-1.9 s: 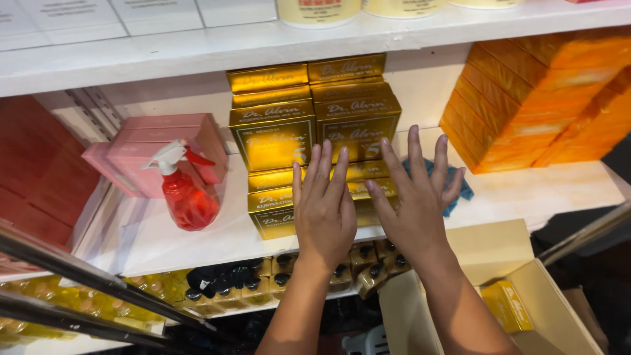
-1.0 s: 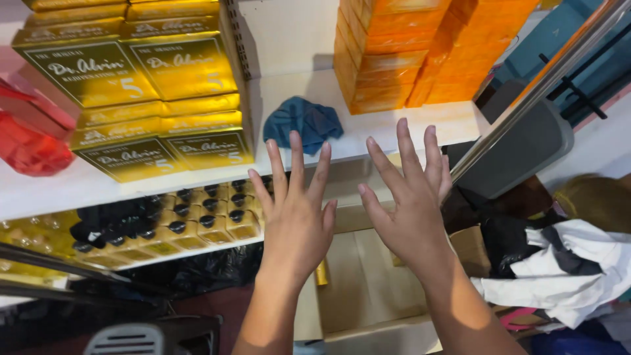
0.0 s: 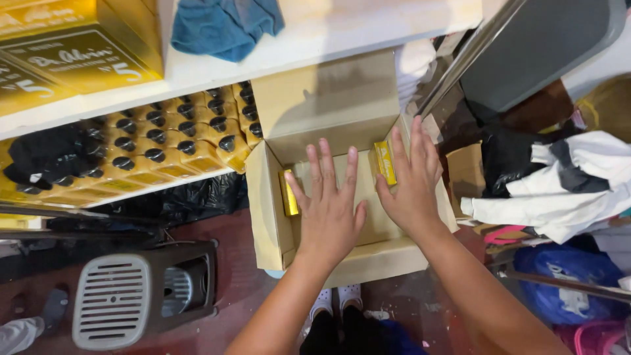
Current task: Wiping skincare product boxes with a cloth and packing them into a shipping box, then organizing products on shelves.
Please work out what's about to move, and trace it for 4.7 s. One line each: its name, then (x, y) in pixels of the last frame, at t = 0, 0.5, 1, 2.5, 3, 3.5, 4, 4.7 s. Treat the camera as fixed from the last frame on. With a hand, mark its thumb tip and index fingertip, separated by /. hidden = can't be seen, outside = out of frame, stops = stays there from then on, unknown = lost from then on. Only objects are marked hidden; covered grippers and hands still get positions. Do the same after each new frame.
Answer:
gold Dr. Alvin box: (385, 163) (385, 163) (374, 146) (231, 121) (82, 65) (61, 61) (98, 27) (102, 66)
blue cloth: (225, 24) (225, 24) (225, 24) (225, 24) (213, 5) (245, 30) (17, 89) outside
left hand: (364, 204)/(351, 149) (359, 192)/(366, 151) (353, 188)/(360, 149) (188, 123)/(195, 108) (21, 55)/(23, 40) outside/(2, 31) outside/(47, 55) outside/(12, 32)
right hand: (379, 178)/(396, 130) (370, 185)/(376, 153) (366, 173)/(379, 151) (253, 93)/(265, 24) (199, 4)/outside (234, 43)/(243, 11) (18, 127)/outside outside

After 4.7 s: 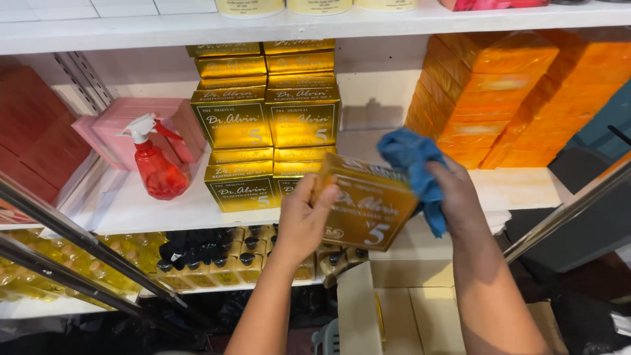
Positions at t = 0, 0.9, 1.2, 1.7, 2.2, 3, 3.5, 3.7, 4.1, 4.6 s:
gold Dr. Alvin box: (367, 204) (381, 165) (376, 185) (400, 195) (429, 190) (388, 212) (361, 215) (375, 206) (356, 172) (378, 176)
blue cloth: (416, 168) (406, 205) (440, 185) (481, 183) (441, 264) (434, 185) (393, 175) (402, 163) (409, 179) (419, 176)
left hand: (335, 188)/(332, 185) (340, 173)/(356, 174) (339, 187)/(361, 175) (366, 202)/(393, 187) (387, 190)/(402, 177) (366, 190)/(368, 193) (344, 175)/(352, 177) (358, 178)/(359, 182) (315, 166)/(326, 172) (336, 167)/(346, 174)
right hand: (420, 164)/(407, 154) (384, 229)/(377, 193) (421, 195)/(424, 169) (460, 199)/(464, 177) (449, 215)/(420, 210) (425, 191)/(427, 160) (376, 192)/(377, 158) (391, 165)/(398, 138) (403, 160)/(407, 147) (409, 147)/(402, 144)

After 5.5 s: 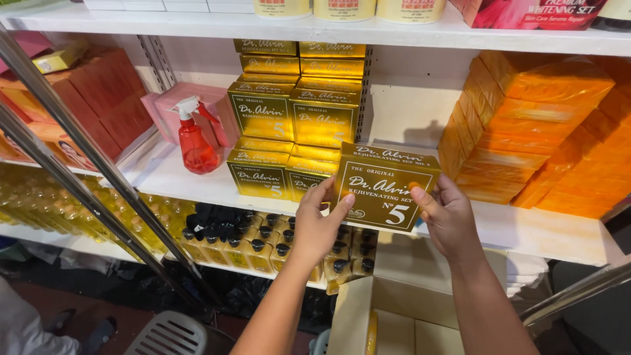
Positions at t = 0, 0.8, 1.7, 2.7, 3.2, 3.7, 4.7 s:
gold Dr. Alvin box: (385, 189) (290, 123) (308, 78) (308, 68) (301, 67) (307, 80) (298, 79)
left hand: (351, 198)/(336, 177) (262, 137)/(250, 115) (285, 81)/(274, 60) (291, 81)/(278, 55) (284, 84)/(266, 48) (291, 104)/(276, 70) (294, 122)/(298, 80)
right hand: (418, 190)/(415, 176) (320, 137)/(331, 115) (337, 80)/(342, 61) (328, 80)/(345, 47) (327, 86)/(337, 55) (332, 110)/(340, 78) (319, 105)/(340, 70)

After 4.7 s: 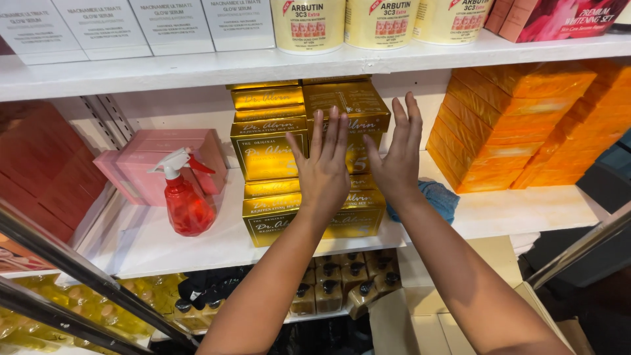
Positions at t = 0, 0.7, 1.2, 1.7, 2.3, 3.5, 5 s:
left hand: (337, 160)/(343, 115) (367, 211)/(377, 160) (458, 254)/(462, 204) (472, 278)/(467, 228) (429, 291)/(428, 247) (494, 350)/(477, 299) (517, 333)/(508, 281)
right hand: (366, 137)/(396, 99) (419, 214)/(445, 171) (485, 248)/(503, 204) (482, 279)/(484, 242) (451, 288)/(457, 247) (501, 346)/(503, 300) (534, 338)/(543, 286)

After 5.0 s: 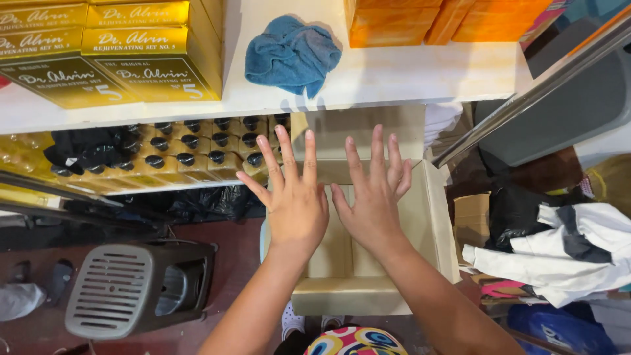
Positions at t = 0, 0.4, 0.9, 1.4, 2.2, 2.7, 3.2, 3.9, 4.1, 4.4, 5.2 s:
gold Dr. Alvin box: (272, 212) (272, 212) (272, 212) (272, 212) (272, 212) (272, 212) (272, 193) (97, 226) outside outside outside
blue cloth: (292, 55) (292, 55) (292, 55) (292, 55) (292, 55) (292, 55) (292, 55) (292, 55) (292, 55) (292, 55) (299, 86)
left hand: (318, 185)/(308, 132) (319, 192)/(298, 141) (300, 194)/(278, 139) (277, 210)/(256, 153) (265, 215)/(272, 183) (263, 225)/(278, 200) (266, 225)/(282, 200) (266, 202)/(267, 177) (225, 191)/(232, 161) (119, 133)/(122, 111) outside/(51, 37)
right hand: (333, 189)/(348, 139) (334, 195)/(347, 147) (313, 196)/(327, 144) (283, 211)/(306, 165) (287, 226)/(304, 188) (293, 221)/(290, 205) (296, 215)/(294, 193) (300, 205)/(297, 185) (271, 178)/(273, 160) (232, 94)/(236, 75) (271, 74)/(282, 57)

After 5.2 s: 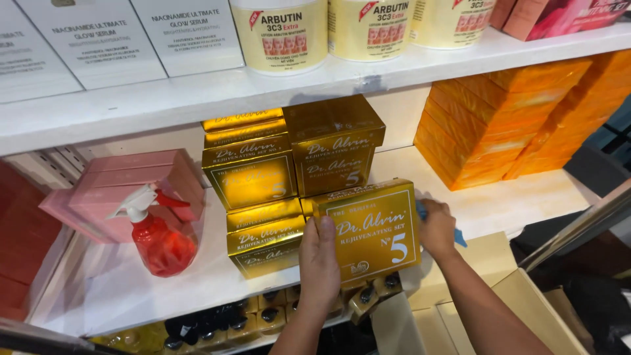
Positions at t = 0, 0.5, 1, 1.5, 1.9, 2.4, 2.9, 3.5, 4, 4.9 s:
gold Dr. Alvin box: (369, 233) (488, 254) (569, 312) (555, 268) (604, 266) (597, 243) (513, 226) (550, 220) (587, 249) outside
blue cloth: (434, 219) (462, 240) (505, 196) (568, 227) (563, 243) (547, 226) (492, 241) (492, 229) (444, 204) (555, 263)
left hand: (326, 220)/(340, 219) (407, 209)/(413, 208) (436, 219)/(415, 221) (420, 198)/(444, 201) (417, 204)/(442, 194) (461, 216)/(445, 185) (415, 201)/(420, 191) (432, 205)/(425, 195) (443, 213)/(422, 203) (560, 271)/(522, 214)
right hand: (416, 213)/(420, 200) (435, 269)/(445, 225) (503, 191)/(503, 181) (564, 199)/(524, 173) (558, 231)/(583, 192) (542, 212)/(524, 187) (457, 267)/(466, 225) (477, 228)/(482, 208) (446, 179)/(461, 165) (571, 255)/(575, 212)

